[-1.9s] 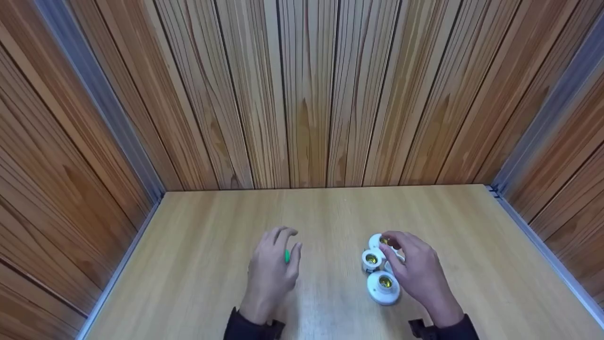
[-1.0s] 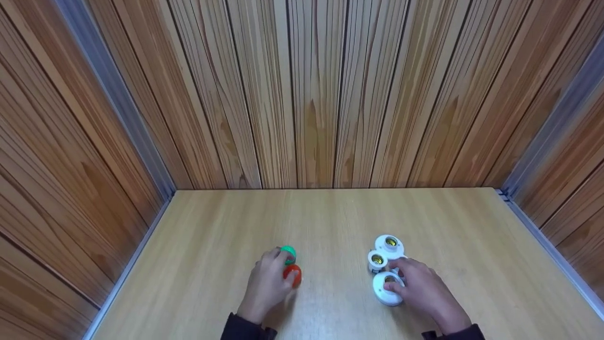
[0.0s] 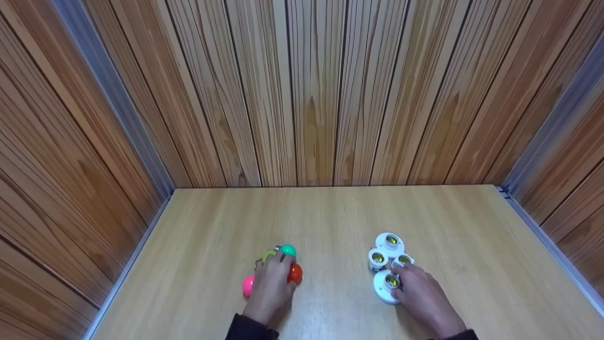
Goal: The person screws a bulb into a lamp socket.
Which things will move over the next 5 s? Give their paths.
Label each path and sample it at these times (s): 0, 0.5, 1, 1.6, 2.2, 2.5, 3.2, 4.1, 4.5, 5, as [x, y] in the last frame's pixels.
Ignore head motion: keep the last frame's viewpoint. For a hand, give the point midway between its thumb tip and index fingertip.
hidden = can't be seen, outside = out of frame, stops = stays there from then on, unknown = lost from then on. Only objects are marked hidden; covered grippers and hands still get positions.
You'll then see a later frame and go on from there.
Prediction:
red light bulb: [295, 273] [296, 271] [304, 268] [314, 268] [318, 269] [322, 271] [335, 282] [342, 288] [351, 284] [346, 294]
round white lamp socket: [388, 286] [388, 286] [375, 291] [349, 306] [336, 315] stops
left hand: [299, 274] [300, 271] [309, 268] [319, 269] [323, 267] [328, 270] [340, 281] [341, 288] [335, 292] [341, 309]
right hand: [396, 285] [396, 285] [383, 289] [354, 305] [341, 315] [342, 308] [345, 284] [346, 290] [354, 287] [351, 295]

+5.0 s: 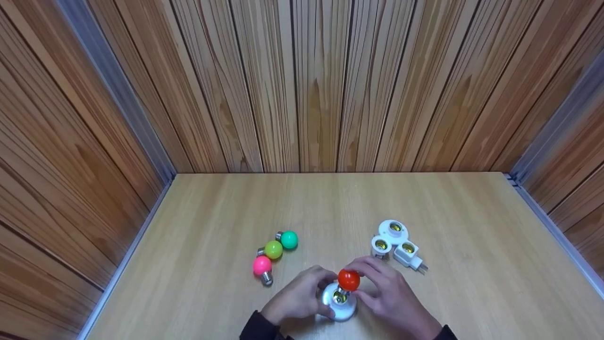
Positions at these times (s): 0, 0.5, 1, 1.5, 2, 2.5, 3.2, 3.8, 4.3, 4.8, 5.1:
red light bulb: [348, 280] [345, 284] [342, 291] stops
right hand: [353, 282] [349, 286] [345, 291] [341, 293] [340, 292] [340, 290] [339, 293] [339, 292] [341, 289] [342, 297] [340, 297]

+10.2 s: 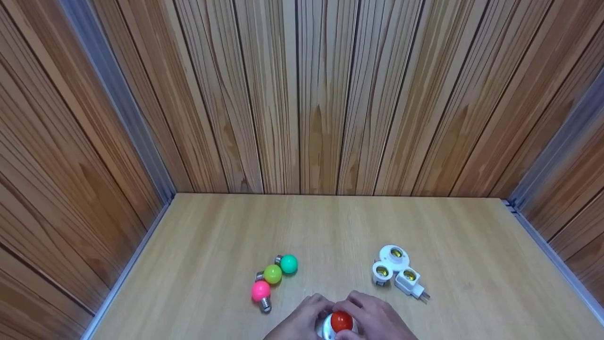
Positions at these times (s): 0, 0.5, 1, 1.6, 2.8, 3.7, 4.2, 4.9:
right hand: [336, 319] [334, 328] [334, 327] [336, 331] [338, 323] [334, 322] [335, 333] [336, 324]

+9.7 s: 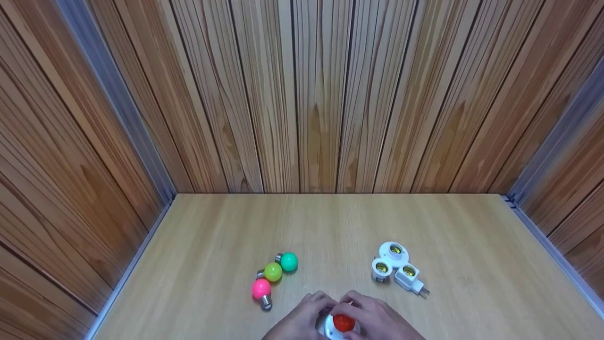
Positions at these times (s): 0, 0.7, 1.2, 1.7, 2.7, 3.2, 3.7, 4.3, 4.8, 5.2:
red light bulb: [343, 322] [344, 320] [345, 319] [370, 329] [407, 335] [405, 330] stops
round white lamp socket: [335, 331] [337, 332] [340, 331] [363, 339] [392, 337] [391, 331] stops
pink light bulb: [261, 289] [261, 289] [261, 289] [261, 289] [261, 289] [261, 289] [261, 289] [261, 288] [263, 287] [273, 284]
white plug-in socket adapter: [409, 278] [409, 278] [409, 278] [409, 278] [409, 278] [409, 278] [409, 278] [406, 275] [407, 275] [383, 282]
left hand: [345, 325] [344, 327] [338, 326] [364, 335] outside [349, 305] [278, 277] [271, 285] [271, 285] [286, 282]
right hand: [339, 324] [338, 321] [348, 323] [374, 337] outside [424, 315] [406, 277] [411, 274] [413, 271] [386, 282]

